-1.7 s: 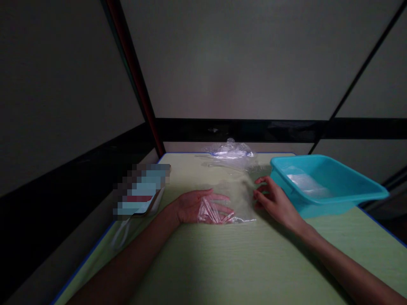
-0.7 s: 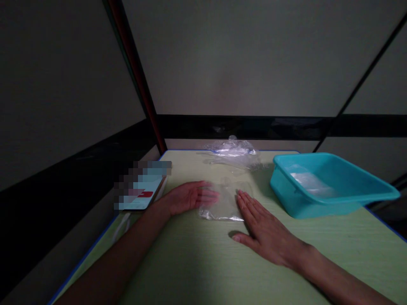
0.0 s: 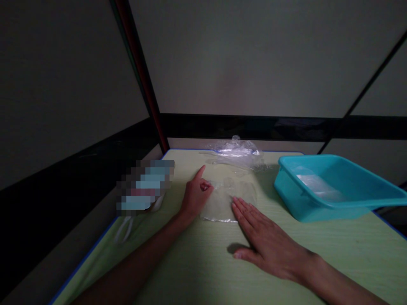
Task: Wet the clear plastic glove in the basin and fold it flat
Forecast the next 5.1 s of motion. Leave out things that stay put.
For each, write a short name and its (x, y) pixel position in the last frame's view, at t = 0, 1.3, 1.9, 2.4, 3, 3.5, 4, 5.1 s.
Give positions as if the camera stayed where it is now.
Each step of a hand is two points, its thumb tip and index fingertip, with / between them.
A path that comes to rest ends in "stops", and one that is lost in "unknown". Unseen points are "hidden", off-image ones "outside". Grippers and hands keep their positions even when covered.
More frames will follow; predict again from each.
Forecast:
clear plastic glove: (229, 202) (229, 200) (232, 201) (231, 200) (232, 200) (233, 199) (233, 198) (239, 204)
left hand: (212, 188)/(205, 165) (204, 200)/(206, 184) (230, 225)/(235, 199) (224, 240)/(234, 209) (220, 237)/(226, 203) unknown
right hand: (236, 258)/(232, 207) (239, 251)/(234, 205) (238, 249)/(233, 205) (257, 225)/(253, 225) (263, 221)/(263, 227) (261, 223)/(255, 221) (264, 220)/(258, 221) (267, 197)/(265, 202)

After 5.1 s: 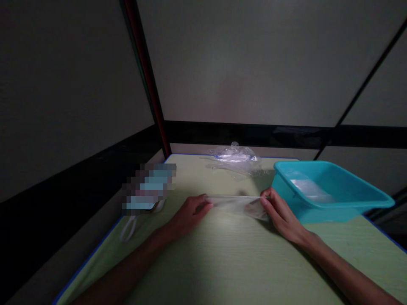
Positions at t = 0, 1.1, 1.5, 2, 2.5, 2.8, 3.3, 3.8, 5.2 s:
clear plastic glove: (237, 206) (222, 223) (222, 229) (220, 228) (221, 230) (221, 228) (222, 225) stops
left hand: (213, 205)/(213, 210) (216, 192)/(216, 194) (207, 201)/(211, 197) (199, 214)/(203, 210) (198, 215)/(203, 215) (199, 213)/(203, 213) (218, 212)/(219, 191) (221, 214)/(219, 195) (210, 194)/(230, 205)
right hand: (263, 200)/(262, 205) (254, 237)/(256, 245) (248, 208)/(240, 207) (226, 226)/(221, 198) (226, 226)/(222, 196) (223, 224)/(222, 195) (224, 219)/(225, 191) unknown

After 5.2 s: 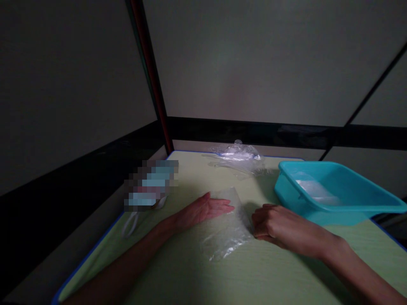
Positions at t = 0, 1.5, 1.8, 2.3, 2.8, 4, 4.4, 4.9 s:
clear plastic glove: (225, 225) (225, 223) (221, 223) (224, 224) (221, 212) (218, 201) (215, 201) (219, 201)
left hand: (211, 193)/(231, 204) (213, 195)/(231, 203) (214, 196)/(231, 204) (214, 195)/(231, 203) (213, 189)/(230, 204) (203, 182)/(219, 193) (205, 182)/(221, 193) (205, 187)/(203, 179)
right hand: (256, 230)/(266, 243) (258, 232)/(259, 240) (263, 234)/(256, 241) (252, 226)/(239, 221) (244, 206)/(240, 210) (243, 199)/(239, 191) (222, 209)/(224, 188) unknown

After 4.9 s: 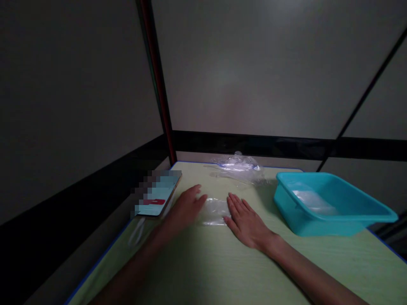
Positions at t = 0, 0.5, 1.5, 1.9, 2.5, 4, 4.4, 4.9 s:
left hand: (208, 196)/(205, 189) (235, 222)/(226, 201) (224, 222)/(217, 200) (218, 220)/(217, 198) (212, 230)/(224, 202) (209, 227)/(225, 202) (206, 221)/(221, 201) (215, 223)/(227, 203)

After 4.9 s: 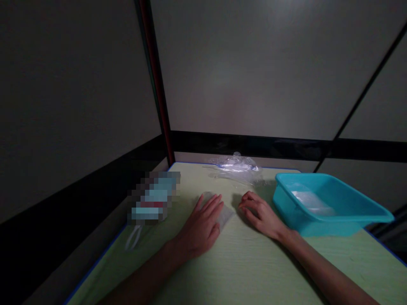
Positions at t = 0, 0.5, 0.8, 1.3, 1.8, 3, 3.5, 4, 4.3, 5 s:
clear plastic glove: (218, 209) (214, 207) (214, 207) (214, 207) (214, 207) (228, 203) (226, 202) stops
left hand: (214, 225)/(226, 205) (224, 234)/(232, 213) (226, 236)/(233, 215) (228, 238)/(235, 216) (228, 239)/(235, 214) (219, 209)/(219, 213) (223, 204)/(218, 205) (220, 204)/(215, 199) (220, 204)/(216, 199) (228, 207)/(228, 193)
right hand: (243, 209)/(238, 212) (240, 214)/(233, 214) (240, 215)/(235, 215) (237, 213)/(238, 216) (235, 214)/(237, 217) (235, 194)/(235, 195) (234, 198)/(236, 192) (235, 196)/(233, 190) (220, 217)/(222, 196) (222, 214)/(224, 193)

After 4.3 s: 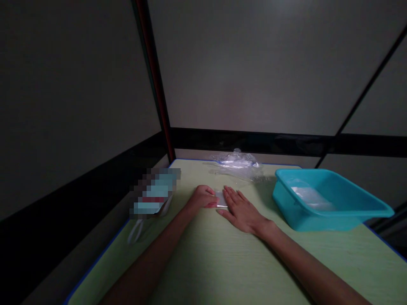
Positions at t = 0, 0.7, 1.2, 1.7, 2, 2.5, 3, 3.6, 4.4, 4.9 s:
left hand: (220, 200)/(215, 195) (227, 203)/(228, 189) (233, 212)/(226, 194) (232, 214)/(224, 194) (226, 208)/(222, 187) (224, 214)/(227, 199) (225, 201)/(225, 197) (225, 195)/(222, 194) (218, 188)/(229, 194) (214, 188)/(223, 183)
right hand: (219, 212)/(221, 192) (222, 210)/(224, 189) (224, 212)/(222, 192) (225, 213)/(226, 192) (234, 212)/(228, 196) (237, 204)/(237, 207) (240, 194)/(241, 196) (233, 200)/(231, 195) (231, 210)/(229, 212) (234, 199)/(228, 184)

